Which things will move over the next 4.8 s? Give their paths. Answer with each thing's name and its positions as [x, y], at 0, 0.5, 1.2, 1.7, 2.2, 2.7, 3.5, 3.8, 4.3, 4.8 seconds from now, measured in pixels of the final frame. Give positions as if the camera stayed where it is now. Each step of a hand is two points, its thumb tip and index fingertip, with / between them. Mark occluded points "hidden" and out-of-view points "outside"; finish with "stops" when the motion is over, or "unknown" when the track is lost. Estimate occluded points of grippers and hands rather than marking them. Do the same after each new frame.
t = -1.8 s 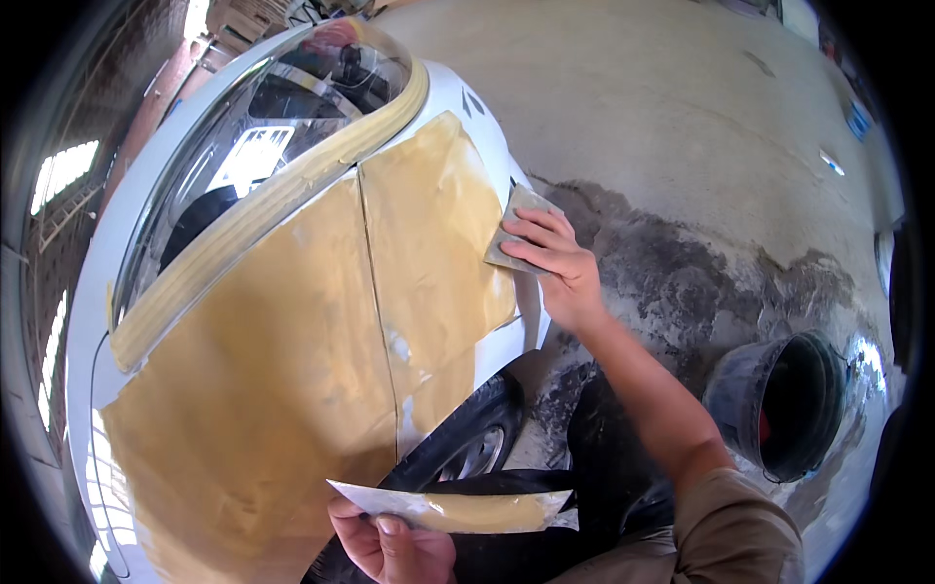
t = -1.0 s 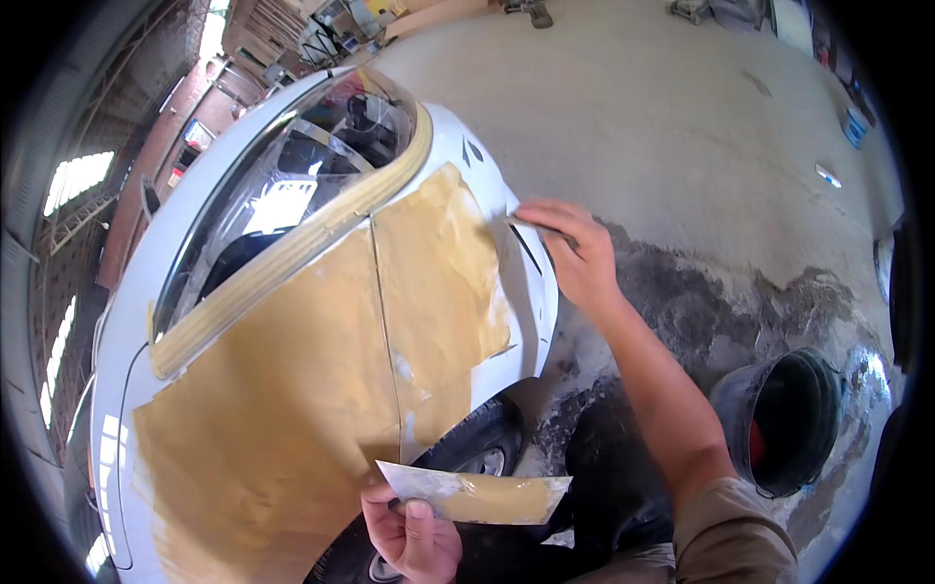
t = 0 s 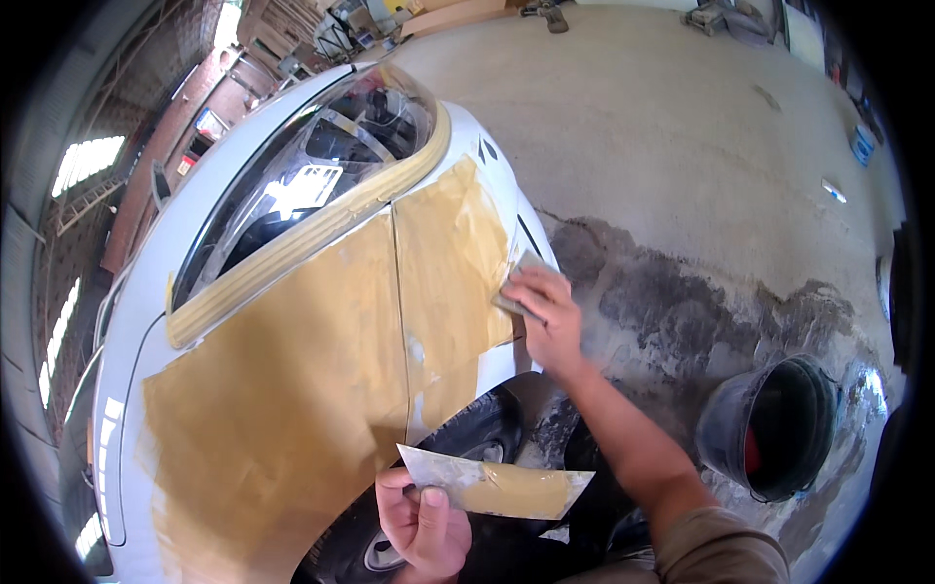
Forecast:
metal scraper blade loaded with yellow putty: [494, 486] [396, 531] [454, 555] [413, 564] [307, 554] [347, 536] [370, 535] [377, 535] [377, 524] [382, 527]
gray rectangular putty spreader: [527, 286] [581, 369] [543, 506] [516, 537] [475, 419] [456, 398] [494, 382] [497, 362] [505, 395] [511, 364]
left hand: [428, 498]/[410, 470] [333, 554]/[317, 534] [393, 573]/[375, 558] outside outside [338, 576]/[303, 567] [342, 575]/[320, 554] [363, 569]/[335, 548] [344, 558]/[324, 536] [355, 560]/[337, 541]
right hand: [524, 306]/[508, 292] [586, 385]/[579, 362] [590, 503]/[562, 494] [500, 581]/[480, 583] [481, 447]/[459, 427] [452, 428]/[429, 405] [506, 400]/[490, 382] [498, 381]/[484, 359] [509, 420]/[493, 401] [508, 382]/[501, 360]

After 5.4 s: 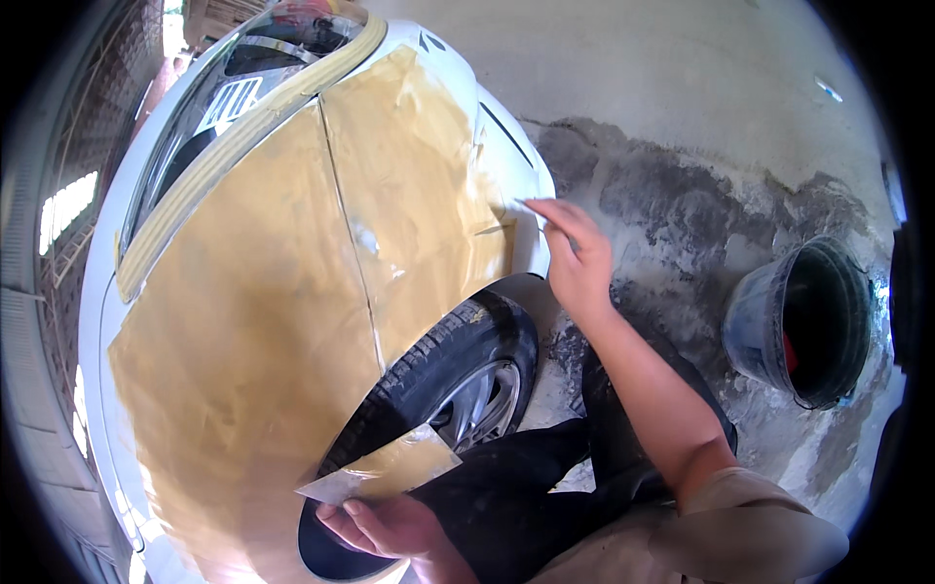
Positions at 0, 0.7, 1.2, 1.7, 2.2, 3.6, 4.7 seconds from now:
metal scraper blade loaded with yellow putty: [384, 470] [391, 465] [392, 478] [435, 485] [471, 502] [496, 548] [266, 582]
gray rectangular putty spreader: [532, 212] [510, 293] [592, 286] [481, 462] [473, 281] [386, 321] [561, 310]
left hand: [346, 513]/[332, 492] [361, 507]/[341, 487] [370, 511]/[346, 502] [385, 501]/[366, 484] [416, 494]/[406, 478] [449, 526]/[449, 507] outside
right hand: [555, 228]/[535, 204] [538, 309]/[509, 290] [628, 282]/[611, 242] [523, 481]/[477, 475] [498, 295]/[483, 273] [422, 356]/[389, 329] [586, 284]/[559, 273]

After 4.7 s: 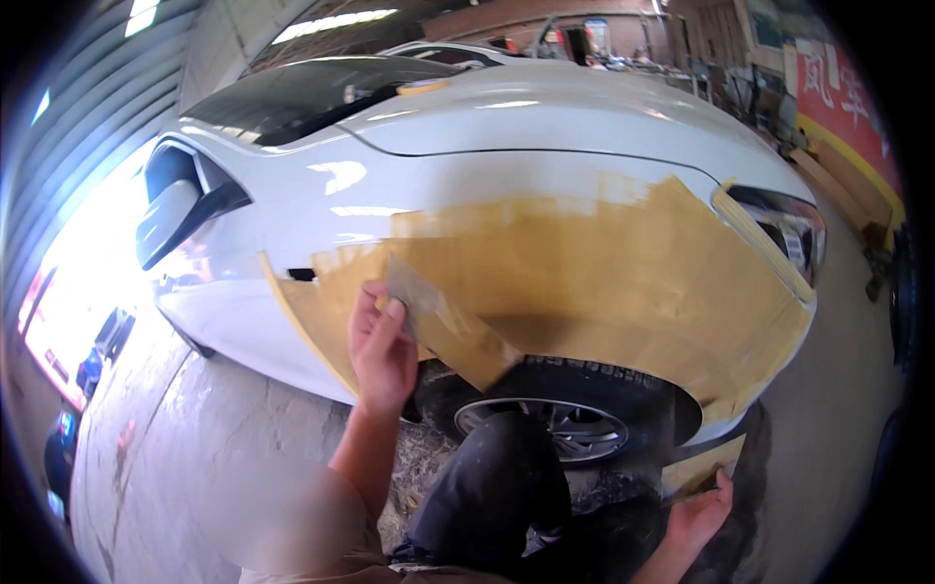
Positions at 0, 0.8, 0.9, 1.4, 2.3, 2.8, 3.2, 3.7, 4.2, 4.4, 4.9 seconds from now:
metal scraper blade loaded with yellow putty: [447, 327] [448, 333] [424, 336] [327, 344] [262, 283] [229, 286] [236, 283] [237, 284] [241, 281] [252, 282] [244, 286]
gray rectangular putty spreader: [703, 467] [640, 440] [627, 435] [363, 371] [366, 272] [385, 322] [389, 365] [396, 276] [415, 365] [418, 312] [436, 301]
left hand: [403, 303]/[403, 288] [413, 302]/[415, 295] [382, 328]/[383, 320] [301, 369]/[288, 347] [245, 298]/[232, 286] [217, 298]/[217, 283] [217, 300]/[217, 287] [223, 298]/[223, 288] [221, 297]/[220, 287] [226, 296]/[225, 285] [233, 294]/[225, 285]
right hand: [725, 473]/[720, 456] [656, 436]/[650, 414] [646, 435]/[644, 413] [351, 401]/[335, 374] [366, 298]/[346, 269] [370, 338]/[355, 317] [370, 374]/[364, 353] [394, 305]/[375, 277] [399, 375]/[387, 354] [410, 336]/[396, 312] [434, 320]/[416, 297]

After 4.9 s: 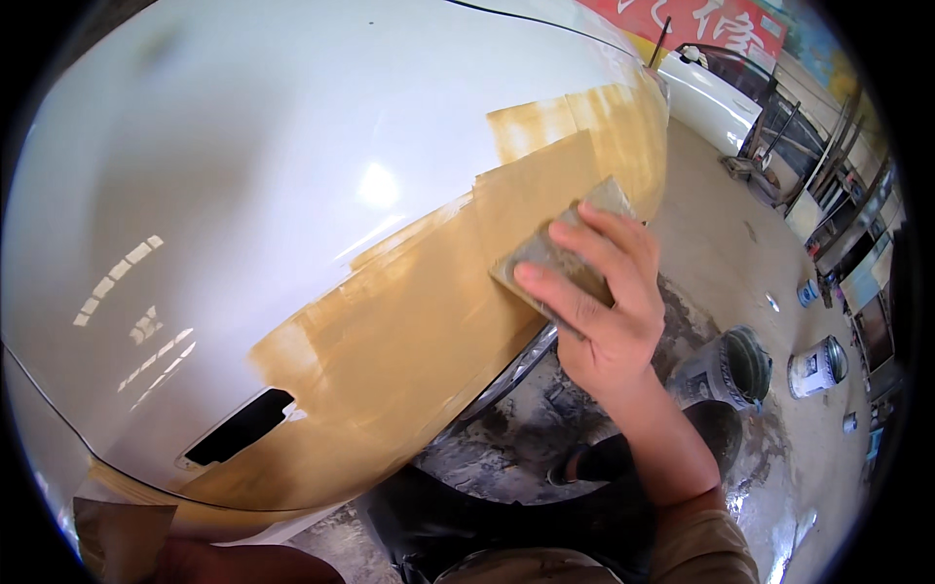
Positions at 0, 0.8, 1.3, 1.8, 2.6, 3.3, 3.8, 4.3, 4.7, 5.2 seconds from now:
metal scraper blade loaded with yellow putty: [123, 540] [130, 526] hidden hidden [256, 551] [387, 509] [447, 476] [590, 402] [622, 404] [626, 477]
gray rectangular putty spreader: [567, 253] [579, 141] [595, 237] [671, 206] [633, 213] [632, 105] [646, 185] [677, 283] [662, 378] [643, 403]
right hand: [549, 288]/[529, 270] [587, 179]/[553, 144] [569, 271]/[562, 252] [683, 243]/[668, 209] [629, 240]/[614, 213] [647, 132]/[631, 100] [644, 215]/[637, 185] [707, 289]/[690, 253] [686, 398]/[681, 380] [648, 374]/[634, 367]

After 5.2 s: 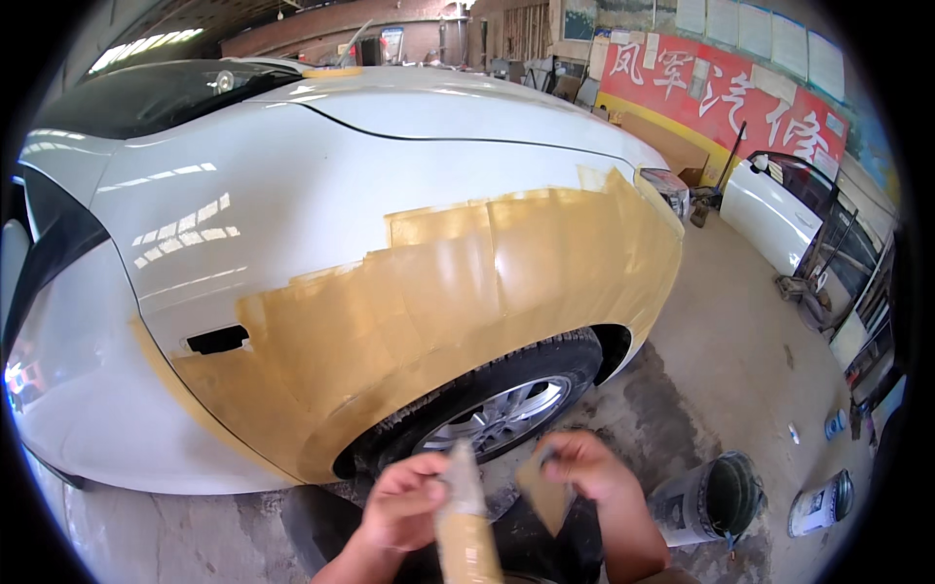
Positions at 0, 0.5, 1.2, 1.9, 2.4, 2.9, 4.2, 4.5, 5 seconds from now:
metal scraper blade loaded with yellow putty: [466, 529] [409, 528] [407, 532] [393, 537] [382, 541] [386, 544] [406, 485] [351, 495] [313, 516]
gray rectangular putty spreader: [545, 488] [565, 191] [548, 264] [520, 330] [451, 331] [426, 327] [479, 479] [588, 377] [328, 344]
left hand: [439, 489]/[455, 475] [373, 491]/[385, 479] [371, 498]/[383, 488] [359, 506]/[371, 495] [350, 513]/[360, 502] [354, 514]/[365, 506] [355, 485]/[355, 466] [300, 495]/[299, 476] [273, 514]/[268, 496]
right hand: [556, 462]/[547, 452] [597, 216]/[568, 192] [572, 289]/[540, 263] [522, 357]/[490, 340] [439, 352]/[409, 339] [427, 350]/[388, 336] [505, 493]/[481, 476] [596, 397]/[597, 366] [322, 371]/[288, 347]

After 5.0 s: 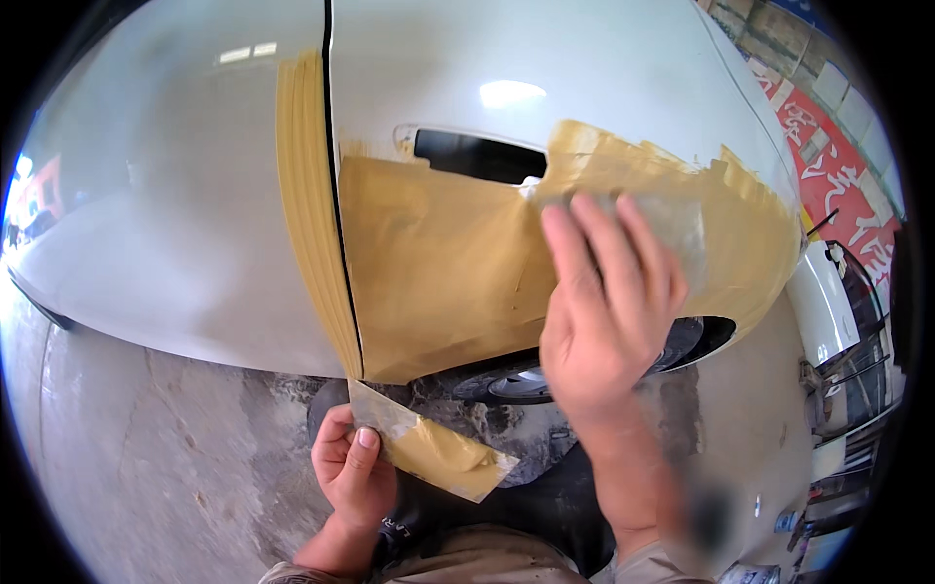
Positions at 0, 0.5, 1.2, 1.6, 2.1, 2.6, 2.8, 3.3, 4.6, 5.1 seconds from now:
metal scraper blade loaded with yellow putty: [428, 445] [441, 435] [598, 413] [506, 378] [525, 391] [526, 396] [524, 395] [549, 408] [577, 420] [574, 412]
gray rectangular putty spreader: [628, 241] [596, 377] [676, 440] [651, 418] [803, 227] [779, 223] [776, 255] [799, 225] [797, 240] [790, 237]
left hand: [366, 434]/[363, 407] [369, 427]/[371, 399] [544, 457]/[527, 430] [444, 445]/[408, 403] [485, 421]/[469, 405] [491, 415]/[476, 382] [489, 415]/[473, 372] [517, 427]/[495, 370] [551, 427]/[543, 389] [543, 419]/[540, 399]
right hand: [583, 268]/[562, 220] [561, 394]/[554, 371] [641, 473]/[652, 463] [629, 452]/[638, 430] [798, 254]/[797, 230] [777, 244]/[781, 217] [771, 273]/[776, 245] [799, 242]/[795, 221] [794, 257]/[795, 238] [789, 252]/[790, 231]

